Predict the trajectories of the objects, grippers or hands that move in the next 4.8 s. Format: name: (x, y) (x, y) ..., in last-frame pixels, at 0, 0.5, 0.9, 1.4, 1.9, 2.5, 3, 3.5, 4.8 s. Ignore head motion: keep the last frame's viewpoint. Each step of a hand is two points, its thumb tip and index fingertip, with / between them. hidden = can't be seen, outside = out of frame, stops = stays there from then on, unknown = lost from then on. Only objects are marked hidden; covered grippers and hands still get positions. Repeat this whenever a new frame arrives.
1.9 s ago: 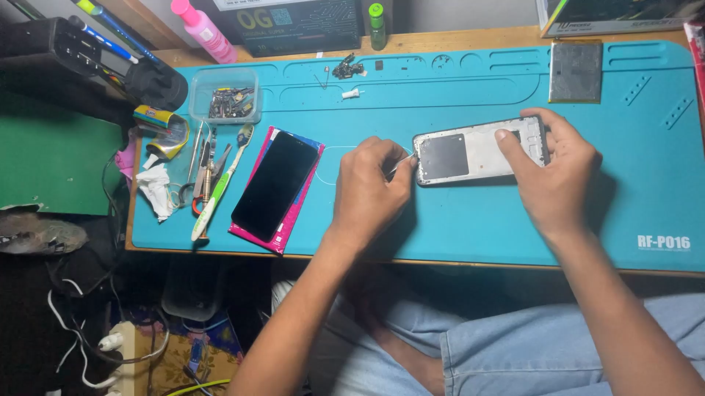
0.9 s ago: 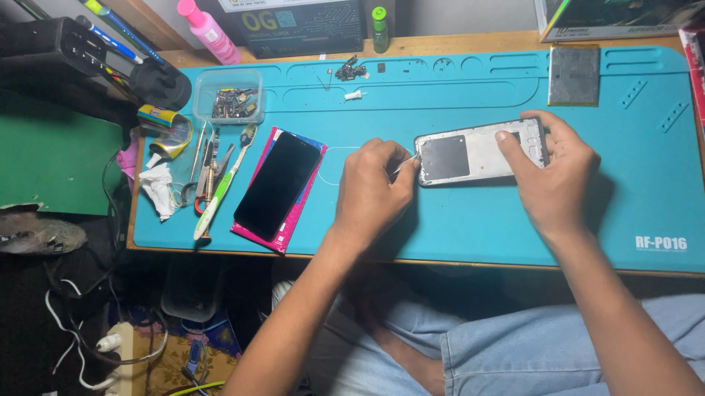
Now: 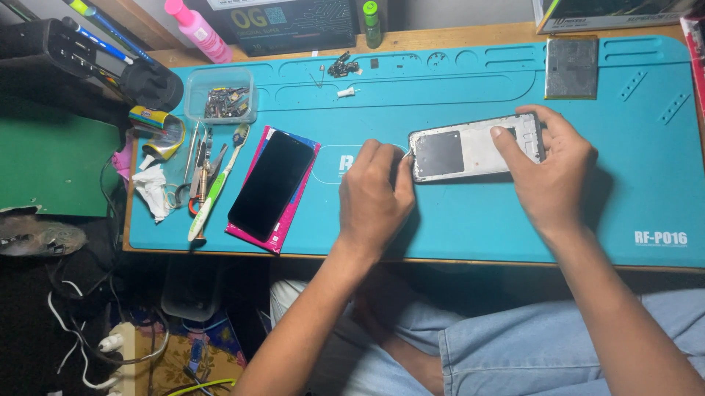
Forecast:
metal tweezers: (404, 162) (406, 161) (386, 158) (369, 165) (373, 156) (388, 169) (389, 158) stops
left hand: (406, 158)/(400, 164) (405, 160)/(402, 167) (391, 151)/(389, 160) (374, 165)/(372, 184) (374, 159)/(383, 151) (395, 167)/(388, 176) (397, 154)/(390, 165) stops

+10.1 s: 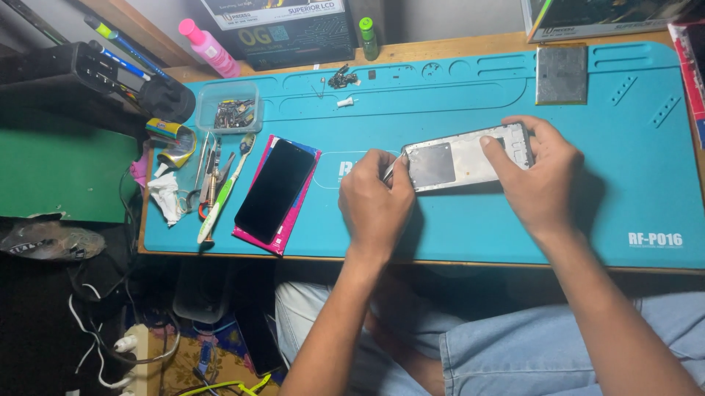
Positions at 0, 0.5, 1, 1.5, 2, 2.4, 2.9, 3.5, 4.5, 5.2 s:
metal tweezers: (392, 167) (392, 165) (389, 170) (387, 163) (398, 163) (386, 165) stops

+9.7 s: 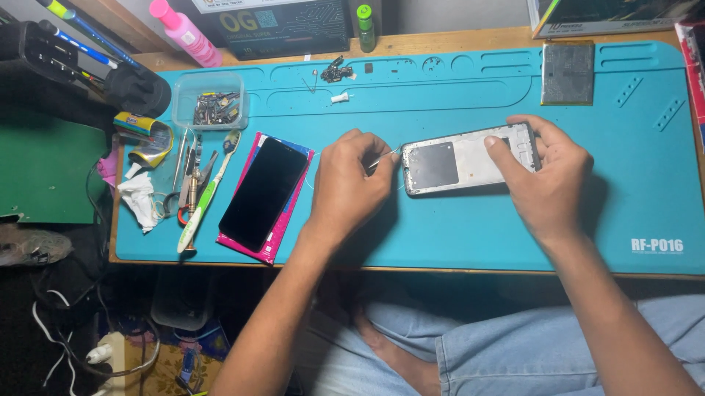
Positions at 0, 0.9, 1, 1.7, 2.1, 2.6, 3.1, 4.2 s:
metal tweezers: (380, 161) (393, 154) (396, 153) (384, 160) (381, 158) (381, 157) hidden (385, 161)

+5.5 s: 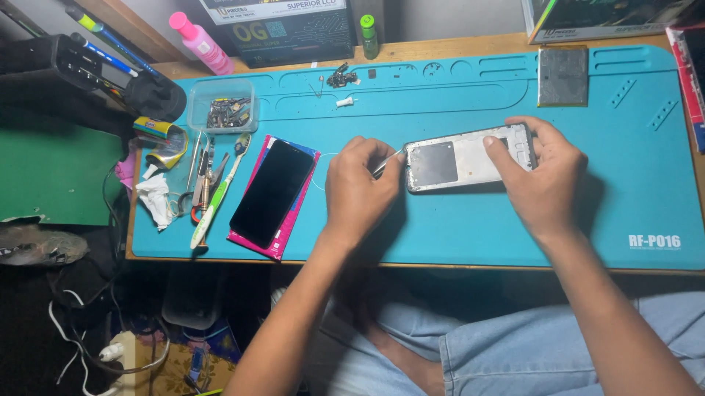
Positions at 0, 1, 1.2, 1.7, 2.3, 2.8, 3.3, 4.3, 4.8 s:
silver phone frame with black rim: (470, 158) (470, 159) (470, 159) (470, 159) (470, 158) (482, 160) (491, 140) (467, 143) (466, 120)
metal tweezers: (384, 164) (399, 158) (398, 158) (395, 153) (382, 152) (397, 149) (416, 166) (396, 171) (379, 165)
left hand: (398, 155)/(392, 166) (399, 158)/(392, 163) (399, 159)/(393, 164) (396, 152)/(390, 159) (390, 146)/(389, 151) (403, 149)/(405, 168) (414, 172)/(413, 179) (399, 179)/(389, 192) (388, 167)/(381, 175)
right hand: (490, 139)/(501, 128) (490, 140)/(500, 128) (491, 140)/(501, 128) (490, 140)/(502, 127) (492, 140)/(504, 125) (505, 146)/(530, 104) (459, 160)/(461, 186) (438, 161)/(443, 182) (440, 135)/(479, 115)

